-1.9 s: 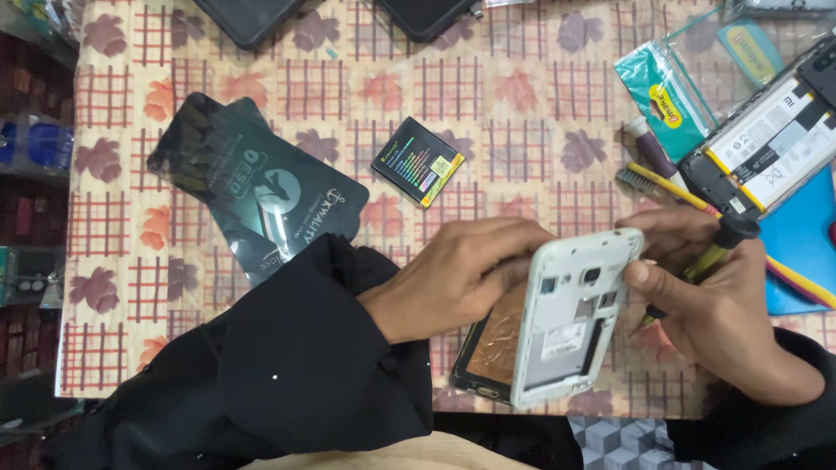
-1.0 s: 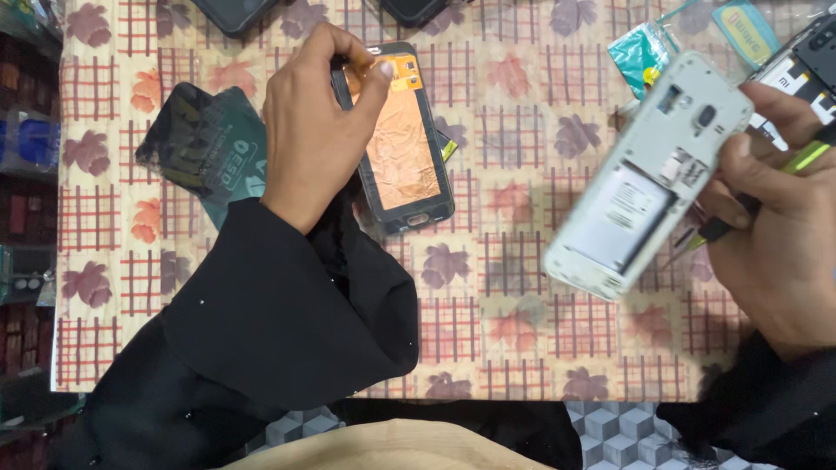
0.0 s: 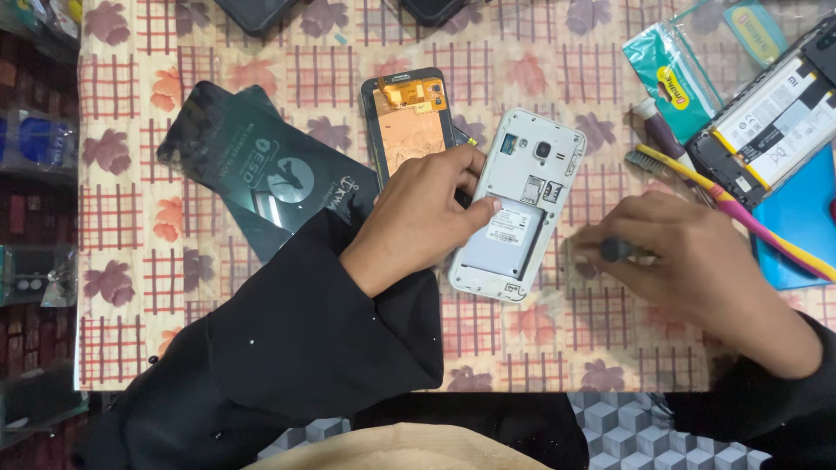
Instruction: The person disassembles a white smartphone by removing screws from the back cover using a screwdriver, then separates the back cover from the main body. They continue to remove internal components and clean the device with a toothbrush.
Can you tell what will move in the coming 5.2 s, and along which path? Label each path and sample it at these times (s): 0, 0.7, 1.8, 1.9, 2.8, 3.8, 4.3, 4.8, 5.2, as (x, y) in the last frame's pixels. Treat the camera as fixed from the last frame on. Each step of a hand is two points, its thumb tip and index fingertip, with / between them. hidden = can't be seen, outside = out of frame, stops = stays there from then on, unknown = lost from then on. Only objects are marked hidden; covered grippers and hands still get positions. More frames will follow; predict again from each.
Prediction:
white smartphone body: (517, 206) (520, 214) (527, 228) (529, 229) (540, 243) (544, 266) (557, 270) stops
green and black screwdriver: (622, 251) (621, 233) (678, 198) (667, 203) (770, 147) outside (667, 237) (666, 255) (642, 305)
left hand: (496, 205)/(488, 181) (501, 211)/(492, 186) (509, 235)/(496, 147) (514, 234)/(500, 130) (528, 231)/(509, 153) (531, 244)/(533, 185) (544, 246)/(543, 190) stops
right hand: (597, 262)/(588, 239) (612, 252)/(589, 224) (654, 217)/(666, 192) (656, 221)/(662, 194) (740, 158)/outside (830, 114)/outside (752, 248)/(698, 236) (734, 283)/(656, 264) (700, 366)/(595, 276)

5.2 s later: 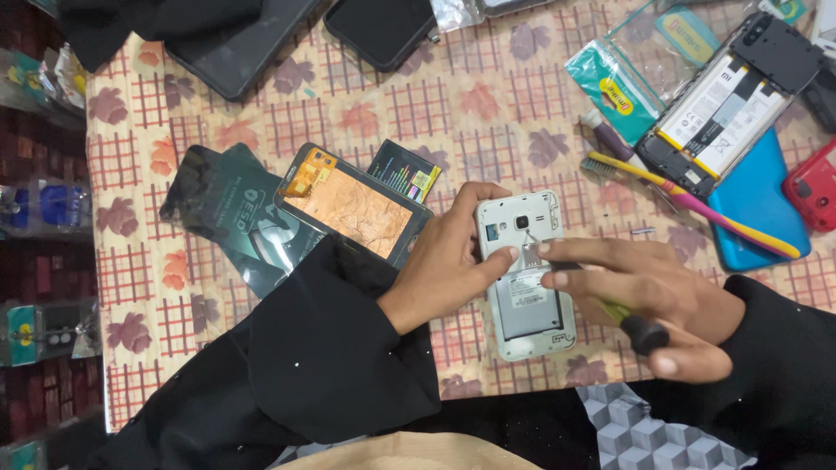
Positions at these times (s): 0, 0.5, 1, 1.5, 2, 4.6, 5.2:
white smartphone body: (526, 275) (524, 271) (522, 267) (523, 267) (524, 269) (607, 193) (533, 200)
green and black screwdriver: (601, 299) (584, 296) (631, 290) (782, 109) (692, 140) hidden hidden
opened black Mi phone with exposed battery: (726, 107) (726, 107) (726, 107) (726, 107) (744, 78) hidden hidden
left hand: (513, 252)/(503, 198) (510, 251)/(501, 194) (509, 248)/(500, 191) (509, 250)/(503, 191) (510, 248)/(503, 192) (561, 237)/(561, 201) (562, 244)/(565, 220)
right hand: (655, 350)/(559, 276) (574, 334)/(593, 314) (586, 311)/(617, 296) (728, 132)/(744, 122) (646, 155)/(669, 124) outside/(829, 112) outside/(835, 103)

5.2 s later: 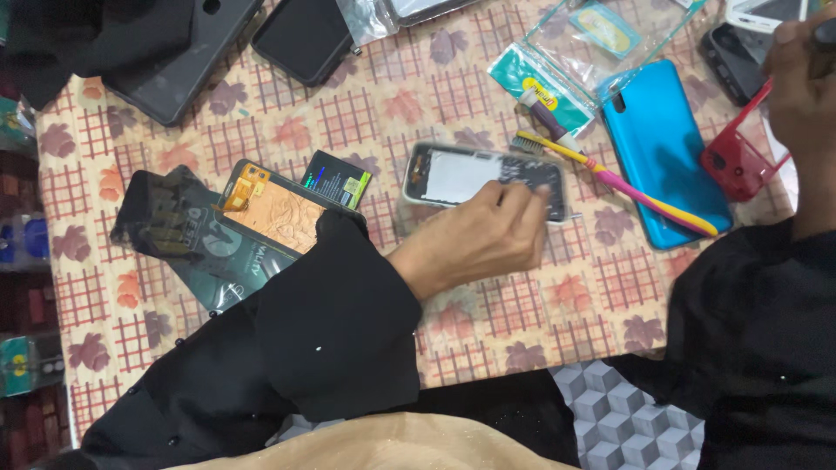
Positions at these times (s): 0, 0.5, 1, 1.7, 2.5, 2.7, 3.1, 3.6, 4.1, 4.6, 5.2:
white smartphone body: (483, 183) (518, 160) (464, 248) (462, 224) (464, 208) stops
green and black screwdriver: hidden (802, 78) (688, 180) (611, 283) (586, 304) (582, 310) (574, 321) (567, 327) (589, 321) (593, 322) (542, 315)
left hand: (514, 224)/(515, 200) (495, 178)/(502, 130) (462, 224)/(458, 205) (448, 197)/(446, 177) (458, 207)/(432, 158) (458, 205)/(433, 160) (459, 206)/(431, 158) (457, 206)/(427, 157) (456, 202)/(425, 155) (456, 203)/(423, 156) (459, 203)/(425, 163)
right hand: (788, 55)/(781, 64) (776, 74)/(758, 66) (687, 174)/(696, 156) (608, 296)/(577, 264) (643, 323)/(562, 294) (642, 327)/(560, 298) (626, 345)/(550, 320) (631, 348)/(551, 317) (642, 345)/(556, 321) (650, 333)/(560, 320) (527, 304)/(524, 294)

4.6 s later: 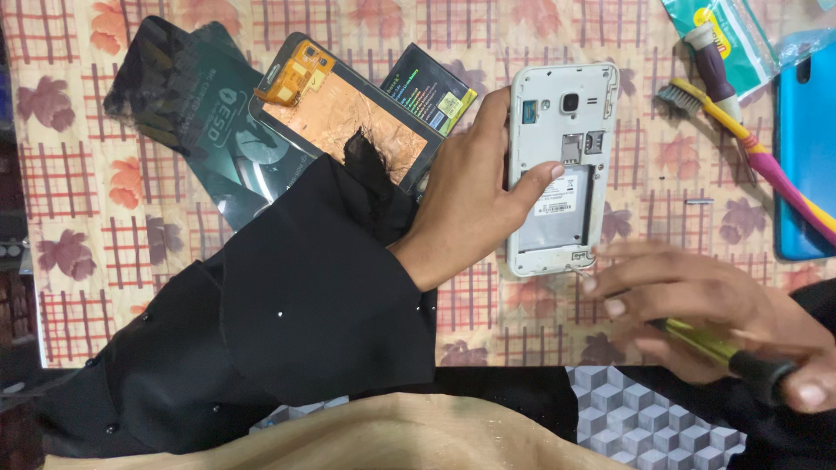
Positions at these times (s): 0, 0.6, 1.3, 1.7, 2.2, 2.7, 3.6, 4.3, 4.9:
green and black screwdriver: (692, 337) (623, 315) (565, 296) (560, 296) (562, 295) (592, 289) (584, 291) (719, 157) (741, 193)
left hand: (555, 167)/(527, 100) (561, 168)/(530, 109) (567, 170)/(530, 121) (563, 171)/(529, 114) (564, 171)/(531, 108) (565, 171)/(533, 104) (560, 171)/(526, 108) (566, 173)/(532, 94) (542, 202)/(526, 112)
right hand: (776, 367)/(643, 324) (598, 296)/(607, 287) (590, 293)/(557, 255) (584, 294)/(555, 255) (576, 295)/(579, 263) (591, 295)/(596, 261) (600, 292)/(597, 262) (693, 172)/(701, 146) (704, 219)/(816, 129)

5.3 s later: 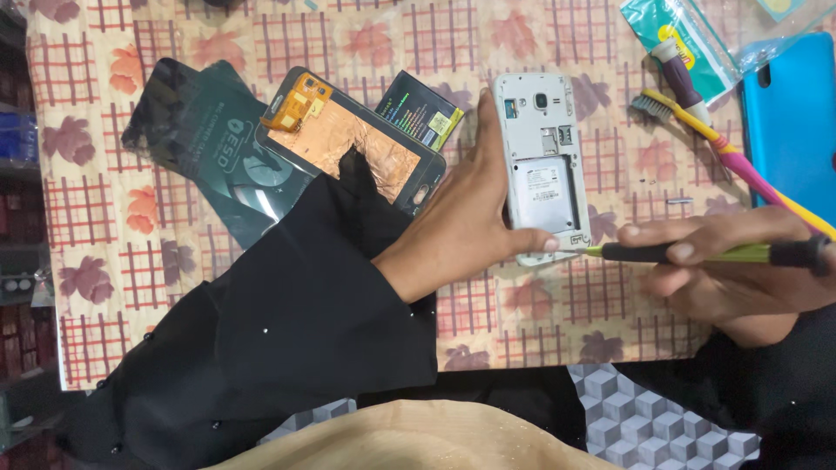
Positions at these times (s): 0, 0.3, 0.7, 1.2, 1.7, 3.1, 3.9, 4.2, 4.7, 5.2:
white smartphone body: (542, 168) (559, 160) (561, 159) (562, 158) (561, 159) (564, 160) (568, 158) (569, 156) (568, 156) (560, 146)
green and black screwdriver: (705, 253) (696, 271) (674, 287) (675, 295) (671, 294) (658, 301) (653, 309) (669, 303) (610, 254) (577, 268)
left hand: (548, 237)/(485, 91) (547, 244)/(502, 77) (548, 238)/(506, 72) (545, 236)/(505, 70) (542, 236)/(503, 73) (548, 235)/(505, 73) (544, 235)/(506, 75) (545, 232)/(508, 68) (556, 230)/(505, 75) (550, 205)/(491, 72)
right hand: (668, 274)/(718, 240) (789, 276)/(670, 274) (672, 316)/(626, 293) (755, 317)/(648, 294) (757, 314)/(649, 296) (744, 333)/(664, 293) (636, 351)/(606, 279) (699, 336)/(641, 276) (579, 263)/(612, 223) (568, 266)/(570, 224)

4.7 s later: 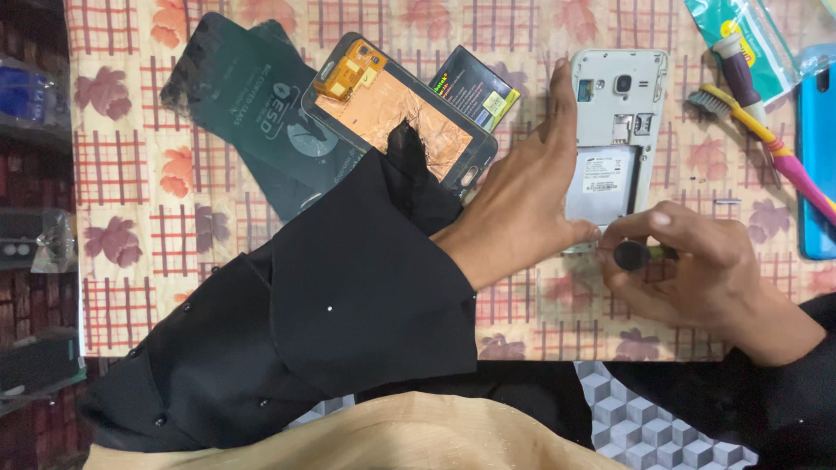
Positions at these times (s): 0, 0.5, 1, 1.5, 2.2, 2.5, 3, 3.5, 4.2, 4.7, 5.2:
white smartphone body: (614, 149) (606, 138) (609, 146) (608, 148) (607, 152) (605, 151) (599, 141) (606, 140) stops
green and black screwdriver: (647, 253) (605, 266) (601, 258) (737, 146) (776, 195) (756, 250) (686, 295) (684, 292) (652, 283) (674, 282) (663, 286)
left hand: (591, 226)/(559, 58) (586, 199)/(542, 55) (589, 199)/(547, 59) (590, 207)/(549, 60) (586, 238)/(556, 56) (580, 236)/(556, 58) (573, 221)/(546, 55) (574, 223)/(553, 49) (577, 217)/(555, 44) (576, 217)/(553, 48) (569, 212)/(554, 45)
right hand: (609, 261)/(658, 220) (595, 264)/(605, 220) (598, 267)/(599, 221) (729, 172)/(751, 122) (739, 197)/(781, 175) (725, 256)/(762, 218) (742, 326)/(686, 274) (764, 337)/(660, 280) (712, 336)/(656, 283) (712, 323)/(645, 292) (710, 330)/(616, 273)

